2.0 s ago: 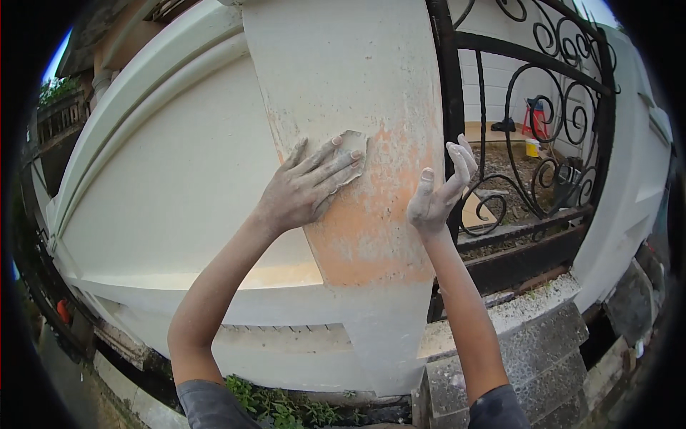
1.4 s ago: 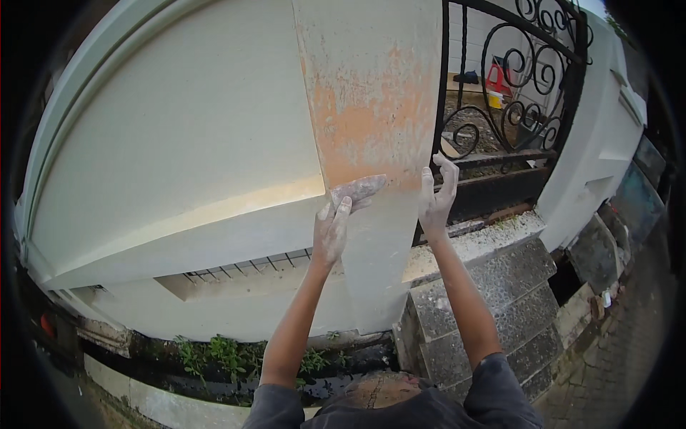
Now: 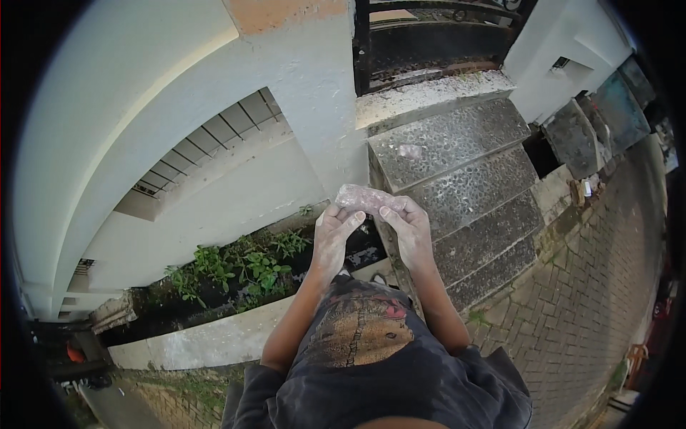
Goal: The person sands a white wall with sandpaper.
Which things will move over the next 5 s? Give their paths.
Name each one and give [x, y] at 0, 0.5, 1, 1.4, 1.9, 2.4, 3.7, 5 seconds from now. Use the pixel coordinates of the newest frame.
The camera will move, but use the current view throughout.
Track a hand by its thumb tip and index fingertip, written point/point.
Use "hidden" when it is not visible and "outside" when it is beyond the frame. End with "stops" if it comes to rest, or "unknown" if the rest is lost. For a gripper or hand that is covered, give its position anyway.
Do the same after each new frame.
folded piece of sandpaper: [367, 199] [375, 226] [383, 231] [377, 243] [339, 232] [370, 206] [402, 180] [402, 95]
left hand: [357, 215]/[356, 201] [375, 236]/[358, 195] [374, 250]/[364, 208] [326, 270]/[320, 245] [290, 236]/[288, 217] [267, 100]/[270, 70] unknown
right hand: [381, 212]/[378, 203] [395, 238]/[405, 197] [381, 240]/[377, 239] [375, 247]/[374, 240] [337, 241]/[337, 239] [372, 220]/[367, 215] [402, 181]/[398, 179] [408, 106]/[401, 90]

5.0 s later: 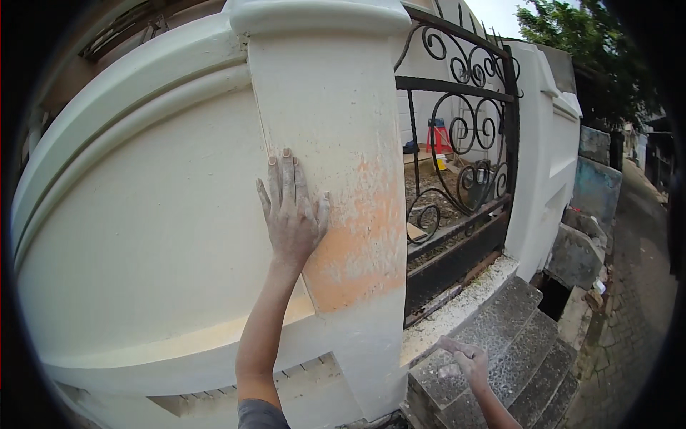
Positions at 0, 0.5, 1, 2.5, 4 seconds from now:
folded piece of sandpaper: [450, 345] [360, 173] [321, 70] [320, 106] [302, 163]
left hand: [320, 195]/[293, 157] [326, 222]/[307, 186] [328, 237]/[294, 187] [315, 230]/[304, 184] [294, 230]/[255, 181]
right hand: [457, 354]/[448, 341] [367, 214]/[354, 188] [315, 118]/[318, 82] [315, 159]/[310, 131] [304, 194]/[293, 171]

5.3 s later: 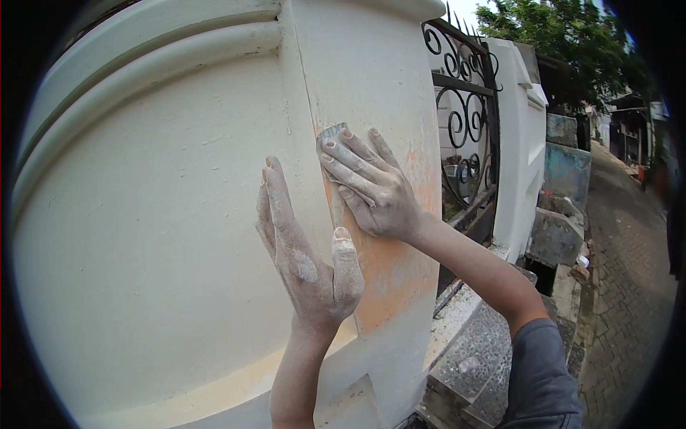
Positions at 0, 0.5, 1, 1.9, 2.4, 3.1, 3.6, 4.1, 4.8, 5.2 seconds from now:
folded piece of sandpaper: [333, 142] [377, 61] [371, 57] [387, 77] [389, 160] hidden hidden [375, 157] [415, 101] [408, 126]
left hand: [341, 233]/[276, 172] [347, 233]/[306, 168] [348, 247]/[318, 176] [362, 239]/[341, 178] [358, 254]/[338, 184] [436, 315]/[430, 270] [432, 301]/[415, 254] [354, 244]/[319, 189] [364, 246]/[340, 186] [362, 245]/[349, 191]
right hand: [340, 178]/[322, 149] [370, 105]/[358, 76] [365, 108]/[358, 76] [382, 128]/[371, 98] [388, 201]/[376, 176] [157, 301]/[153, 288] outside [369, 220]/[353, 181] [410, 129]/[407, 98] [405, 143]/[399, 119]

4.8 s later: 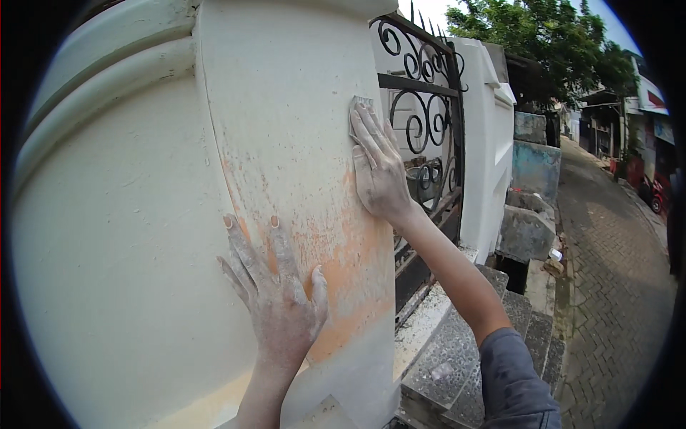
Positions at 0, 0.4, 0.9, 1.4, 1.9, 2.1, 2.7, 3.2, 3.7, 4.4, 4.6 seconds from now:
folded piece of sandpaper: [361, 112] [353, 142] [368, 90] [352, 60] [331, 46] [323, 201] [301, 61] [277, 24] [261, 53] [246, 121] [238, 30]
left hand: [308, 277]/[273, 219] [307, 275]/[285, 222] [322, 281]/[308, 226] [323, 275]/[291, 224] [317, 279]/[287, 222] [322, 277]/[285, 221] [347, 274]/[283, 226] [353, 274]/[277, 223] [322, 275]/[240, 231] [307, 286]/[212, 241] unknown
right hand: [356, 144]/[353, 109] [349, 161]/[343, 134] [360, 130]/[355, 103] [341, 115]/[337, 87] [322, 96]/[316, 66] [319, 233]/[306, 208] [288, 113]/[279, 81] [271, 72]/[264, 39] [252, 126]/[244, 86] [250, 162]/[229, 127] [232, 94]/[220, 57]

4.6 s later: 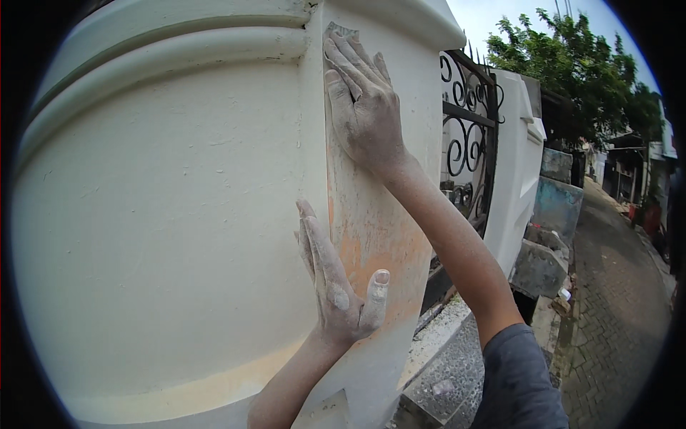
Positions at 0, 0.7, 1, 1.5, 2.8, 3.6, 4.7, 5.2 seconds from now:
folded piece of sandpaper: [342, 40] [327, 117] [311, 214] [329, 223] [347, 243] [389, 117] [395, 190] [408, 119]
right hand: [327, 94]/[321, 58] [328, 164]/[312, 133] [327, 221]/[307, 198] [334, 228]/[313, 210] [354, 251]/[336, 236] [380, 173]/[368, 150] [394, 206]/[386, 182] [403, 150]/[396, 125]

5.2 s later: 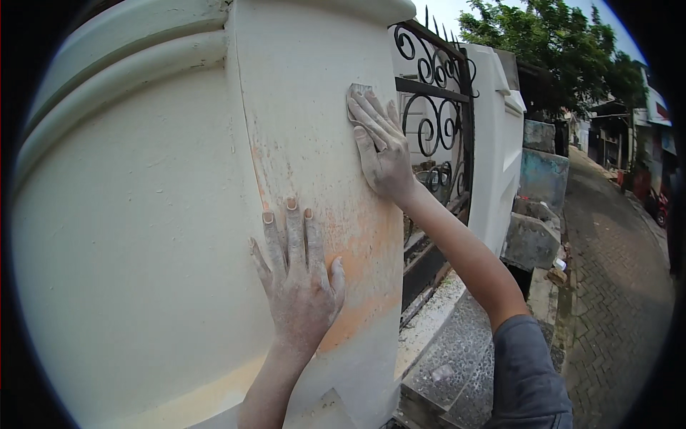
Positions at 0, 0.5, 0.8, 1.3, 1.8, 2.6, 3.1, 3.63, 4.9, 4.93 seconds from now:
folded piece of sandpaper: [360, 100] [383, 81] [372, 191] [378, 165] [379, 157] [337, 203] [332, 172] [316, 70] [273, 67] [271, 40]
right hand: [358, 134]/[348, 109] [372, 117]/[366, 93] [371, 201]/[365, 177] [377, 181]/[370, 156] [381, 173]/[375, 149] [346, 207]/[331, 185] [337, 195]/[319, 171] [312, 112]/[306, 67] [276, 123]/[258, 88] [271, 85]/[256, 49]

